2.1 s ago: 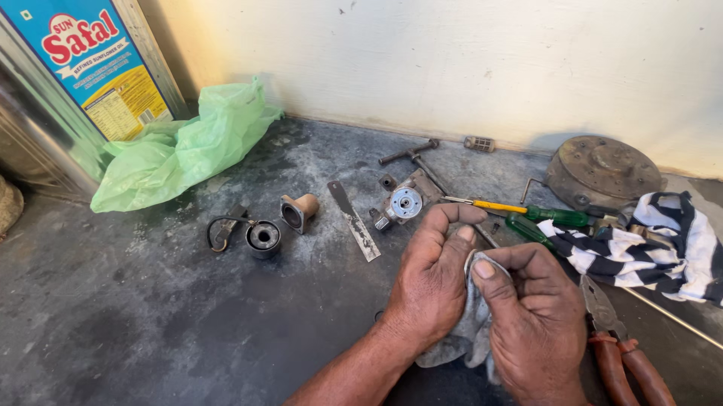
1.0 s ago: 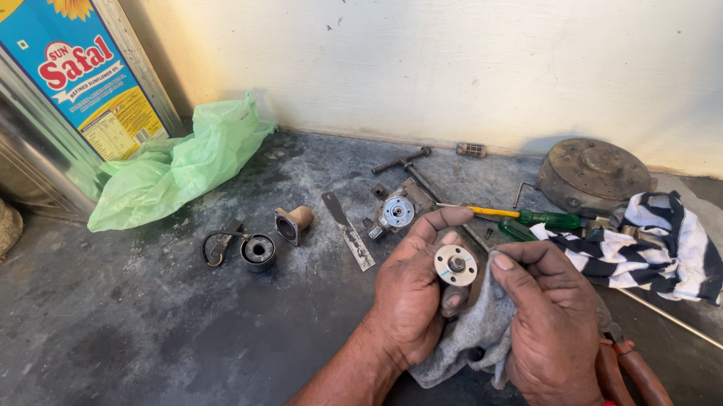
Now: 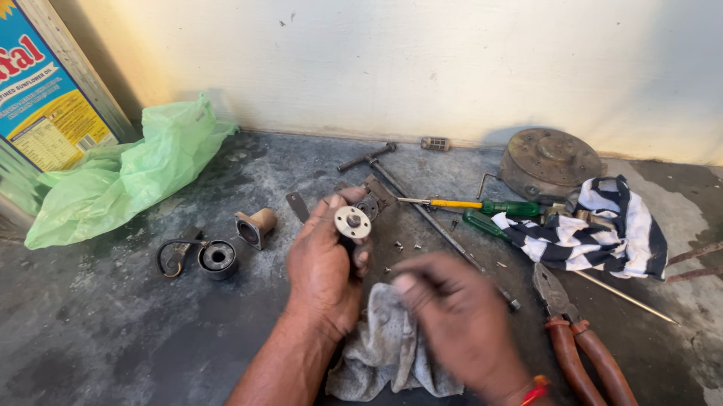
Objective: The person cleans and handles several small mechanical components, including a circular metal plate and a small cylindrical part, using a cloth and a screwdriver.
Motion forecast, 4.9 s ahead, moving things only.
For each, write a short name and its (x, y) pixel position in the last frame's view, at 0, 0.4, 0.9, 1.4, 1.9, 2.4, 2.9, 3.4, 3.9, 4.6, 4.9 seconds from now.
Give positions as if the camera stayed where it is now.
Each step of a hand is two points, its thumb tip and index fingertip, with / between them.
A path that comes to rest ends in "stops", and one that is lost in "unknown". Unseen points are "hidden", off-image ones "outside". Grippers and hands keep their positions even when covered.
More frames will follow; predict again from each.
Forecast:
circular metal plate with stem: (352, 222) (431, 238) (448, 265) (441, 263) (440, 261) (451, 256) (465, 270) (459, 270) (458, 270) (456, 263) (445, 253)
flat metal scraper blade: (299, 208) (299, 208) (299, 208) (259, 229) (255, 254) (267, 218) (588, 220) (545, 208) (541, 208) (524, 248) (536, 242)
left hand: (332, 198)/(358, 197) (446, 252)/(450, 233) (469, 270)/(461, 248) (470, 277)/(439, 246) (468, 275)/(442, 242) (488, 303)/(467, 254) (485, 296)/(475, 257) (478, 295)/(469, 261) (478, 297)/(466, 260) (477, 290)/(466, 249) (469, 275)/(462, 236)
right hand: (400, 285)/(392, 273) (510, 225)/(509, 223) (507, 227)/(505, 219) (312, 264)/(319, 257) (301, 279)/(318, 264) (341, 265)/(350, 249) (505, 261)/(514, 249) (488, 264)/(495, 262) (483, 263)/(493, 261) (497, 267)/(499, 249) (493, 267)/(493, 258)

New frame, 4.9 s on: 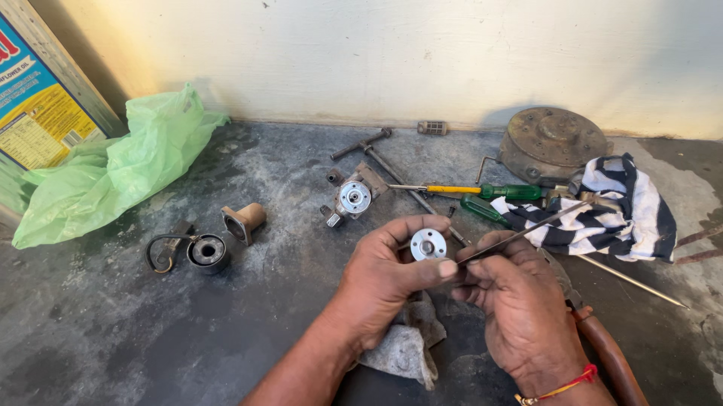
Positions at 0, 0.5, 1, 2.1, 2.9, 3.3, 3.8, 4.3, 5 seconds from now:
circular metal plate with stem: (428, 246) (403, 232) (410, 235) (416, 232) (447, 237) (420, 231) (402, 220) stops
flat metal scraper blade: (522, 232) (527, 238) (519, 240) (503, 233) (458, 233) stops
small cylindrical metal part: hidden hidden hidden hidden hidden (454, 236) (445, 238) (424, 263) hidden
left hand: (453, 269)/(446, 228) (389, 235)/(400, 195) (390, 235)/(400, 194) (388, 214)/(398, 186) (435, 242)/(416, 189) (365, 203)/(389, 183) (320, 195)/(369, 171) (313, 193)/(374, 172) (323, 194)/(379, 171)
right hand: (480, 258)/(480, 250) (476, 263)/(478, 251) (473, 264)/(474, 254) (471, 270)/(467, 252) (453, 250)/(461, 236) (460, 246)/(466, 230) (460, 245)/(458, 235) (427, 266)/(435, 261) (422, 267)/(428, 270)

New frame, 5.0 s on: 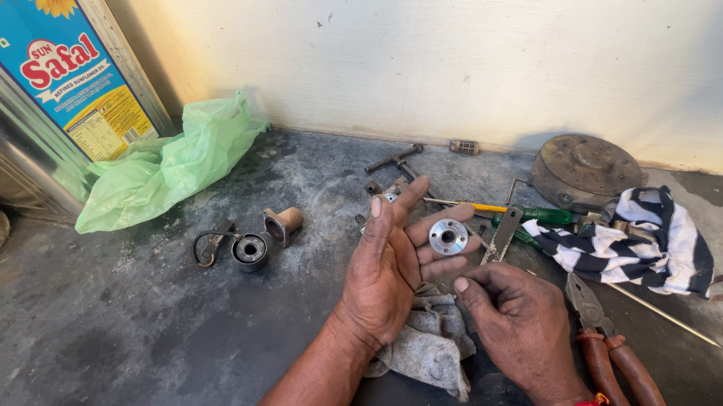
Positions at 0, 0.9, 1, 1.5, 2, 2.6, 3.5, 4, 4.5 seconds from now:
circular metal plate with stem: (448, 237) (423, 223) (425, 223) (434, 231) (370, 193) (336, 180) (348, 189) (394, 202) (420, 209)
grey cloth: (427, 347) (427, 347) (427, 347) (427, 347) (356, 356) (364, 405) outside (341, 405) (359, 405)
left hand: (376, 202)/(423, 185) (397, 210)/(397, 172) (394, 215)/(396, 175) (398, 207)/(416, 180) (318, 173)/(351, 144) (267, 164)/(315, 132) (281, 169)/(332, 143) (325, 169)/(383, 154) (352, 169)/(408, 149)
right hand: (457, 280)/(463, 284) (443, 310)/(440, 303) (503, 275)/(505, 267) (502, 279)/(501, 266) (376, 380)/(384, 338) outside/(382, 380) (392, 292)/(389, 278) outside/(344, 373) (443, 289)/(445, 288)

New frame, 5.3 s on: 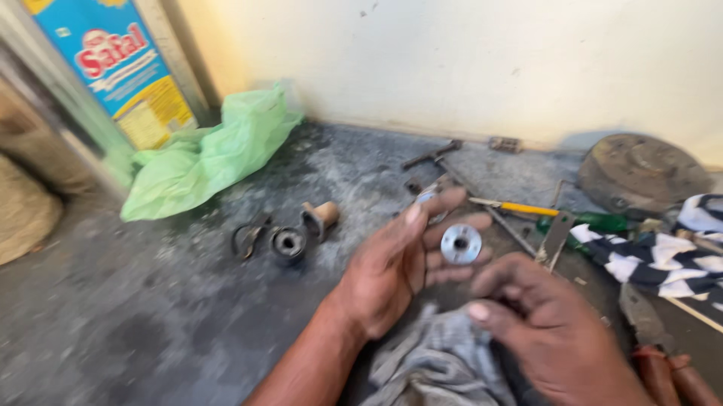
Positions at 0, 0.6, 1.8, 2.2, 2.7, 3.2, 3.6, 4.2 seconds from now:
circular metal plate with stem: (461, 244) (491, 263) (462, 255) (456, 252) (449, 250) (437, 241) (434, 237) (435, 233)
grey cloth: (435, 363) (481, 344) (482, 320) (478, 321) (465, 316) (449, 312) stops
green-handled screwdriver with yellow shaft: (551, 212) (551, 212) (551, 212) (551, 212) (551, 212) (520, 208) (599, 144) (552, 320)
left hand: (413, 207)/(464, 196) (489, 288)/(488, 208) (458, 275)/(456, 200) (451, 271)/(451, 200) (449, 259)/(454, 208) (437, 250)/(437, 199) (434, 246)/(431, 194) (432, 242)/(425, 187)
right hand: (473, 310)/(477, 294) (501, 280)/(509, 266) (573, 243)/(574, 232) (581, 257)/(581, 247) (540, 253)/(544, 243) (526, 214)/(521, 204) (584, 156)/(591, 152) (569, 348)/(563, 318)

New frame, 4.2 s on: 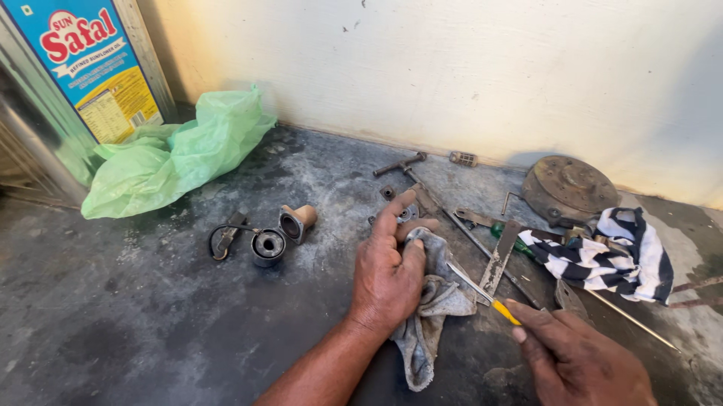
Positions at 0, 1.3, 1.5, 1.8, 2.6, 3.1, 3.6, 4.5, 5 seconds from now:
circular metal plate with stem: (416, 235) (446, 250) (447, 252) (455, 252) (455, 234) (459, 246) (464, 248) (443, 247) (407, 216)
grey cloth: (432, 304) (449, 319) (450, 320) (455, 323) (456, 314) (459, 321) (460, 327) (452, 338) (433, 309)
green-handled screwdriver with yellow shaft: (507, 314) (478, 290) (502, 303) (477, 290) (510, 294) (504, 303) (531, 317) (469, 296) (456, 284)
left hand: (414, 243)/(408, 193) (429, 265)/(437, 190) (430, 272)/(436, 200) (437, 271)/(443, 196) (456, 238)/(458, 227) (453, 250)/(458, 245) (463, 245)/(459, 256) (458, 256)/(454, 250) (420, 222)/(420, 224)
right hand: (524, 335)/(518, 310) (485, 302)/(493, 302) (487, 297)/(502, 286) (484, 305)/(491, 316) (502, 295)/(507, 280) (489, 293)/(493, 271) (493, 306)/(486, 258) (472, 311)/(464, 288) (473, 318)/(471, 309)

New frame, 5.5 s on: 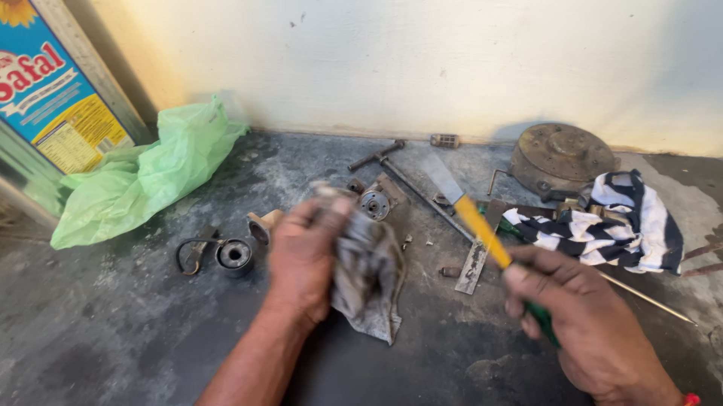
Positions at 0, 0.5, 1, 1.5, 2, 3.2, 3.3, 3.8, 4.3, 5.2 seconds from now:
circular metal plate with stem: (334, 194) (371, 202) (421, 306) (426, 318) (429, 324) (437, 313) (433, 310) stops
grey cloth: (367, 271) (386, 291) (382, 363) (383, 368) (384, 375) stops
green-handled screwdriver with yellow shaft: (488, 237) (414, 266) (462, 260) (464, 276) (465, 288) (465, 293) (460, 291) stops
left hand: (342, 204)/(350, 209) (386, 219)/(399, 217) (422, 317)/(441, 321) (424, 330)/(442, 334) (426, 337)/(442, 343) (437, 330)/(454, 330) (434, 327)/(452, 327) (435, 326)/(454, 325) (436, 323)/(453, 323) (438, 322)/(459, 319)
right hand: (506, 277)/(496, 269) (438, 289)/(420, 290) (509, 267)/(500, 244) (536, 260)/(531, 236) (542, 251)/(538, 224) (516, 240)/(510, 216) (524, 252)/(513, 227) (513, 250)/(502, 229) (508, 248)/(498, 226) (488, 256)/(484, 229)

